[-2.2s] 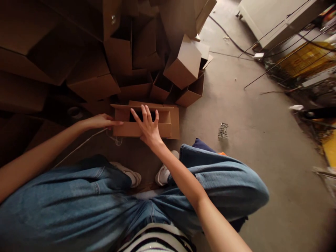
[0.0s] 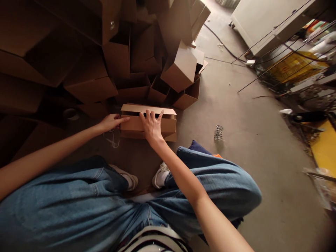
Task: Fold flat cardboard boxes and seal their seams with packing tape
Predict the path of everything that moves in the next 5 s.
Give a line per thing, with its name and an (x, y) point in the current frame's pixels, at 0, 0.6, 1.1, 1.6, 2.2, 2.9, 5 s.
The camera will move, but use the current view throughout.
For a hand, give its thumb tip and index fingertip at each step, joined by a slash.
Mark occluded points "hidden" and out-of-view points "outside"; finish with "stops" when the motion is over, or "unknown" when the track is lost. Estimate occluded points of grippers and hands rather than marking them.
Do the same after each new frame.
left hand: (130, 118)/(126, 120) (130, 118)/(123, 122) (126, 120)/(123, 120) (128, 119)/(122, 119) (134, 119)/(123, 119) (138, 120)/(125, 120) (147, 118)/(138, 124)
right hand: (145, 128)/(140, 112) (141, 110)/(138, 113) (130, 121)/(134, 120) (147, 124)/(140, 115) (143, 125)/(146, 119) (146, 126)/(148, 120) (153, 118)/(155, 119)

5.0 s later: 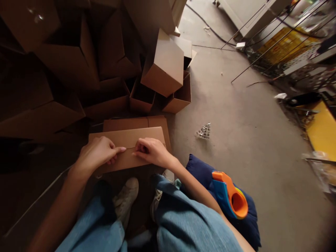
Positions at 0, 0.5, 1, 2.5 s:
long brown cardboard box: (128, 148) (126, 150) (126, 151) (104, 149)
blue and orange tape dispenser: (229, 195) (228, 194) (232, 176) (111, 153)
left hand: (127, 148)/(115, 160) (129, 151)/(114, 159) (131, 150)/(116, 160) (101, 148)/(105, 166)
right hand: (134, 152)/(138, 151) (214, 184)/(235, 188) (243, 163)/(236, 170) (134, 126)/(146, 140)

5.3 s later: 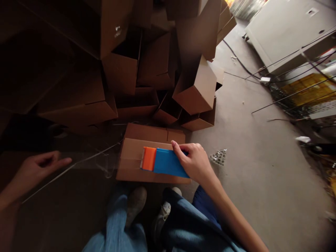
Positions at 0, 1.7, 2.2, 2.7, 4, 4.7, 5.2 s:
long brown cardboard box: (150, 162) (153, 160) hidden hidden (170, 154) (174, 159) (172, 162)
blue and orange tape dispenser: (164, 161) (166, 162) (165, 162) (166, 162) (164, 164) (163, 164) (174, 167)
right hand: (171, 141)/(183, 161) (173, 141)/(185, 161) (173, 141)/(184, 162) (173, 141)/(185, 160) (172, 143)/(178, 162) (169, 149)/(175, 165) (181, 155)/(183, 165)

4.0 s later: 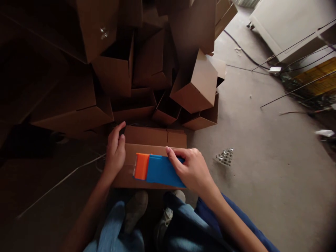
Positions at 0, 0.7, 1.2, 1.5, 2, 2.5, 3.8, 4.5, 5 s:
long brown cardboard box: (147, 167) (154, 169) (153, 171) (157, 167) (165, 167) (167, 169) (166, 170) stops
blue and orange tape dispenser: (159, 169) (158, 170) (170, 174) (222, 177) (298, 184) (253, 171) (196, 170) (192, 161) (186, 146)
left hand: (123, 134)/(125, 123) (131, 137)/(132, 130) (127, 135)/(132, 133) (128, 135)/(132, 134) (129, 134)/(132, 136) (128, 135)/(132, 137) (129, 138)/(130, 139) stops
right hand: (166, 147)/(173, 168) (162, 154)/(170, 170) (175, 160)/(179, 170) (220, 168)/(222, 171) (304, 181)/(290, 177) (253, 165)/(255, 173) (191, 168)/(196, 167) (188, 161)/(193, 164) (199, 146)/(196, 139)

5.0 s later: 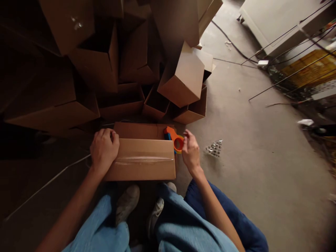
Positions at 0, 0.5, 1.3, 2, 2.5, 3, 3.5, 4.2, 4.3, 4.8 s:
long brown cardboard box: (138, 160) (136, 159) (133, 160) (133, 154) (139, 158) (137, 160) stops
left hand: (113, 133)/(116, 134) (116, 132)/(117, 131) (136, 147)/(143, 131) (132, 147)/(139, 140) (137, 147)/(126, 129) (132, 154)/(106, 129) (127, 152)/(101, 135) (121, 149)/(110, 134) stops
right hand: (184, 138)/(182, 131) (146, 146)/(149, 126) (124, 146)/(117, 134) unknown

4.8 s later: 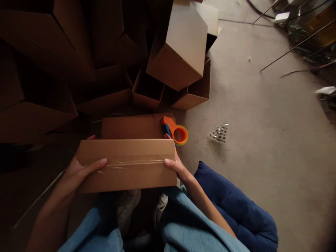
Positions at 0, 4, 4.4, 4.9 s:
long brown cardboard box: (128, 165) (129, 164) (129, 160) (129, 157)
left hand: (107, 155)/(94, 137) (92, 153)/(88, 155) (96, 150)/(102, 152) (110, 165)/(89, 155)
right hand: (165, 160)/(166, 134) (166, 159)/(159, 151) (166, 155)/(160, 145) (168, 152)/(168, 144)

